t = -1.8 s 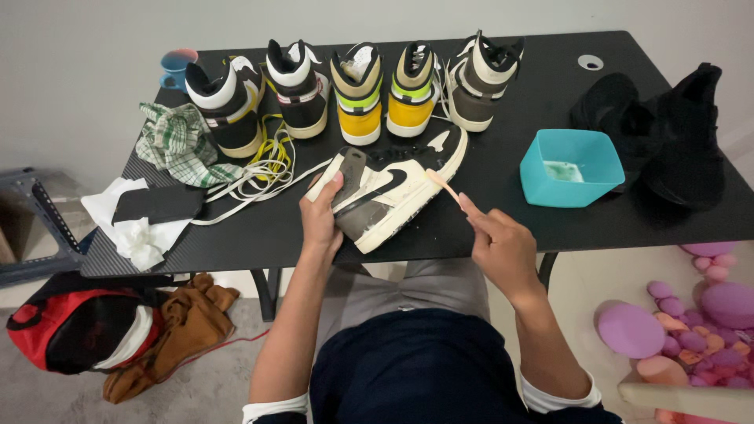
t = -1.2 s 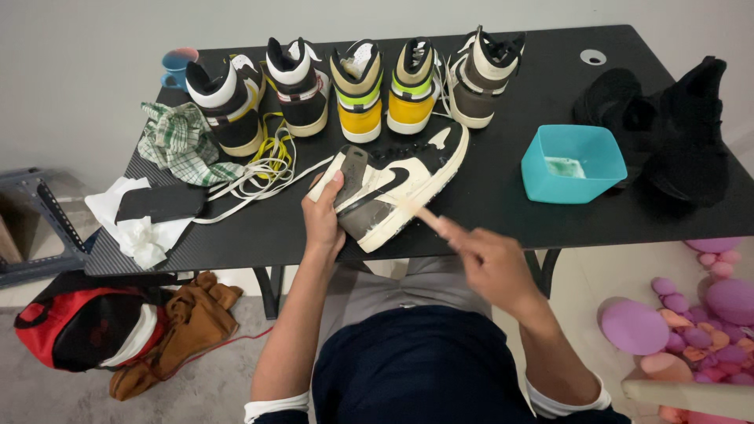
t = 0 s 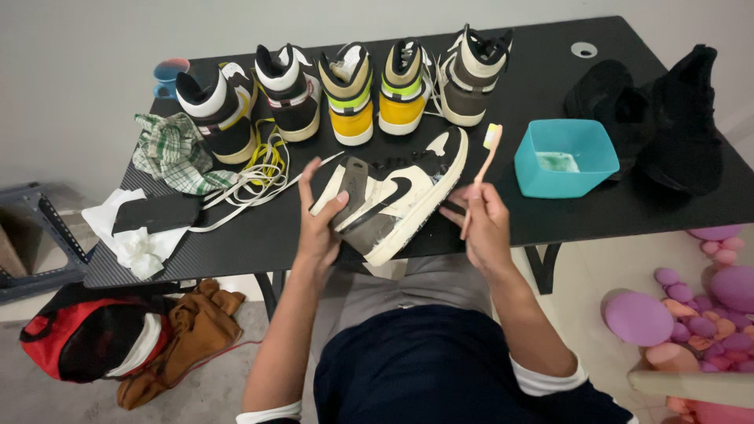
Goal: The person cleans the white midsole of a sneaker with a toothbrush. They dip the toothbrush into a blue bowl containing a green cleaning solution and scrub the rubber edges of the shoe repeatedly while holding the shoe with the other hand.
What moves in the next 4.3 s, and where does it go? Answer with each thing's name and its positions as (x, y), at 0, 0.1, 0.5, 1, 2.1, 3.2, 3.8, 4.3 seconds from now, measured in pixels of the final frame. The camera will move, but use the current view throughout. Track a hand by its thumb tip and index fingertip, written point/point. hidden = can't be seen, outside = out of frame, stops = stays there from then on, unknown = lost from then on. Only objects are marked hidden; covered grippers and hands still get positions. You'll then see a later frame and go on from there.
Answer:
white, black and brown high-top sneaker: (390, 196) (391, 200) (404, 209) (402, 208) (400, 205) (396, 201) stops
peach-pink toothbrush: (479, 179) (474, 183) (470, 184) (475, 179) (474, 155) (450, 194) (446, 190) (475, 251)
left hand: (345, 192)/(318, 160) (350, 203)/(324, 153) (365, 198)/(378, 170) (361, 209)/(385, 164) (404, 224)/(397, 153) (397, 216)/(381, 152) stops
right hand: (476, 187)/(466, 196) (471, 190)/(463, 199) (468, 194)/(458, 202) (473, 188)/(462, 198) (470, 164)/(458, 176) (467, 213)/(447, 195) (466, 199)/(452, 197) (508, 243)/(484, 250)

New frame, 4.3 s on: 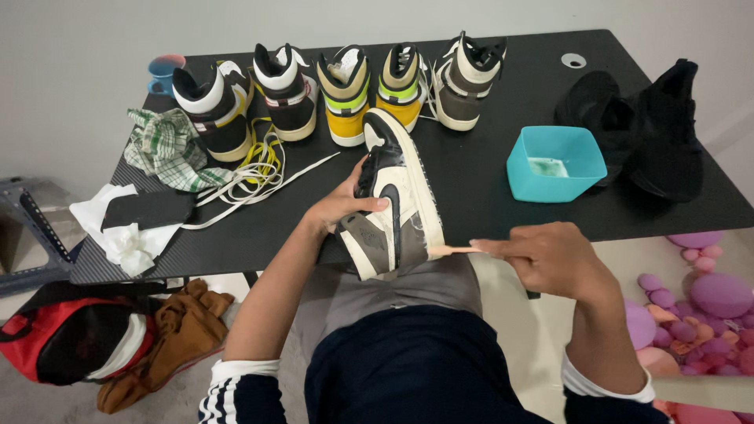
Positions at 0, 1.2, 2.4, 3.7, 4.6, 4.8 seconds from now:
peach-pink toothbrush: (471, 250) (453, 254) (426, 194) (436, 195) (446, 198) (442, 203)
left hand: (392, 211)/(375, 155) (385, 193)/(362, 150) (374, 212)/(370, 159) stops
right hand: (503, 242)/(480, 248) (463, 278)/(458, 253) (434, 181)/(457, 194) (436, 191)/(456, 204) (451, 199)/(468, 214) (446, 205)/(462, 213)

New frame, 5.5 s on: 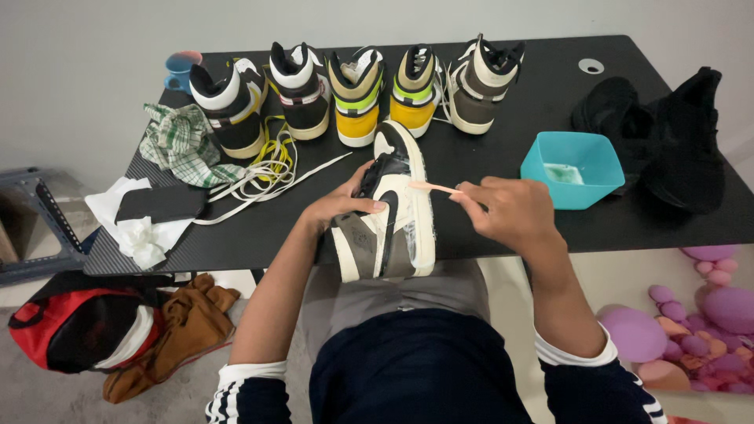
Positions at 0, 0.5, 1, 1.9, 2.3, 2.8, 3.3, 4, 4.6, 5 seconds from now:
peach-pink toothbrush: (454, 192) (446, 173) (456, 216) (448, 197) (451, 199) (451, 198) (450, 198) (451, 197) (447, 193) (446, 216)
right hand: (457, 196)/(463, 198) (450, 173)/(460, 187) (459, 216)/(470, 227) (451, 203)/(453, 201) (450, 204)/(452, 196) (448, 205)/(451, 197) (446, 205)/(450, 195) (448, 205)/(450, 195) (451, 197)/(451, 216) (454, 216)/(448, 224)

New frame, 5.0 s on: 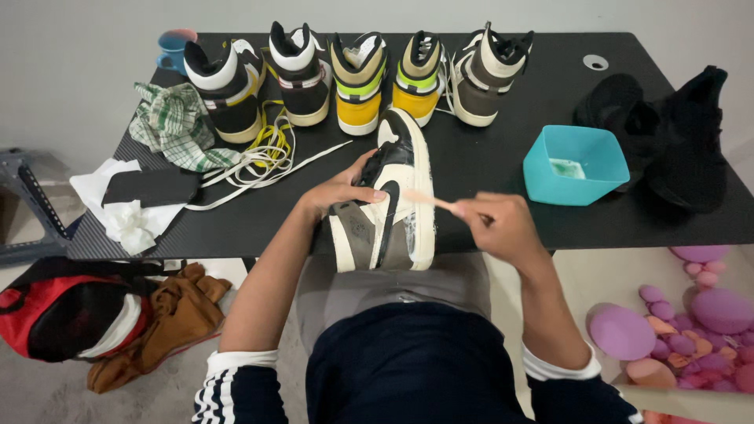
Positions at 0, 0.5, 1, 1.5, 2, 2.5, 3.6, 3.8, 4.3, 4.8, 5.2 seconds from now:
white, black and brown high-top sneaker: (389, 197) (388, 197) (390, 197) (388, 197) (389, 195) (388, 195) (395, 162) (399, 163) (394, 166) stops
peach-pink toothbrush: (450, 207) (454, 228) (454, 208) (456, 217) (455, 224) (452, 237) (446, 216) (443, 217) (461, 212) (458, 210) (468, 223)
left hand: (386, 203)/(382, 151) (384, 208)/(381, 147) (380, 203)/(377, 149) (384, 202)/(379, 149) (387, 201)/(380, 148) (383, 200)/(375, 146) (390, 173)/(374, 147) (398, 146)/(375, 125) (404, 156)/(383, 137) (402, 154)/(377, 133) (398, 154)/(374, 131)
right hand: (458, 207)/(452, 215) (471, 220)/(463, 231) (471, 208)/(475, 214) (464, 229)/(461, 239) (463, 236)/(471, 260) (463, 250)/(474, 275) (449, 227)/(449, 226) (444, 229)/(445, 224) (468, 230)/(468, 226) (462, 227)/(464, 226) (472, 240)/(473, 246)

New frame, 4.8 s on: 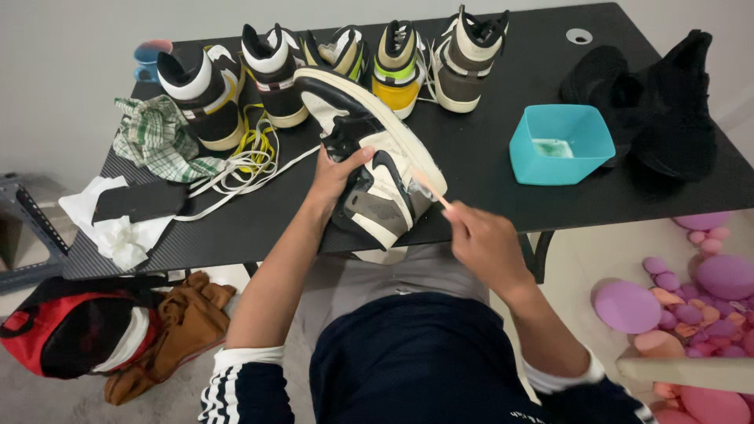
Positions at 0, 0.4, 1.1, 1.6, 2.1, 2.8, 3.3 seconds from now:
peach-pink toothbrush: (443, 201) (454, 213) (431, 173) (430, 170) (436, 176) (435, 172) (429, 167)
right hand: (449, 218)/(451, 216) (460, 230)/(461, 236) (441, 185)/(445, 199) (442, 185)/(447, 199) (443, 186)/(454, 208) (441, 188)/(450, 192) (439, 184)/(450, 191)

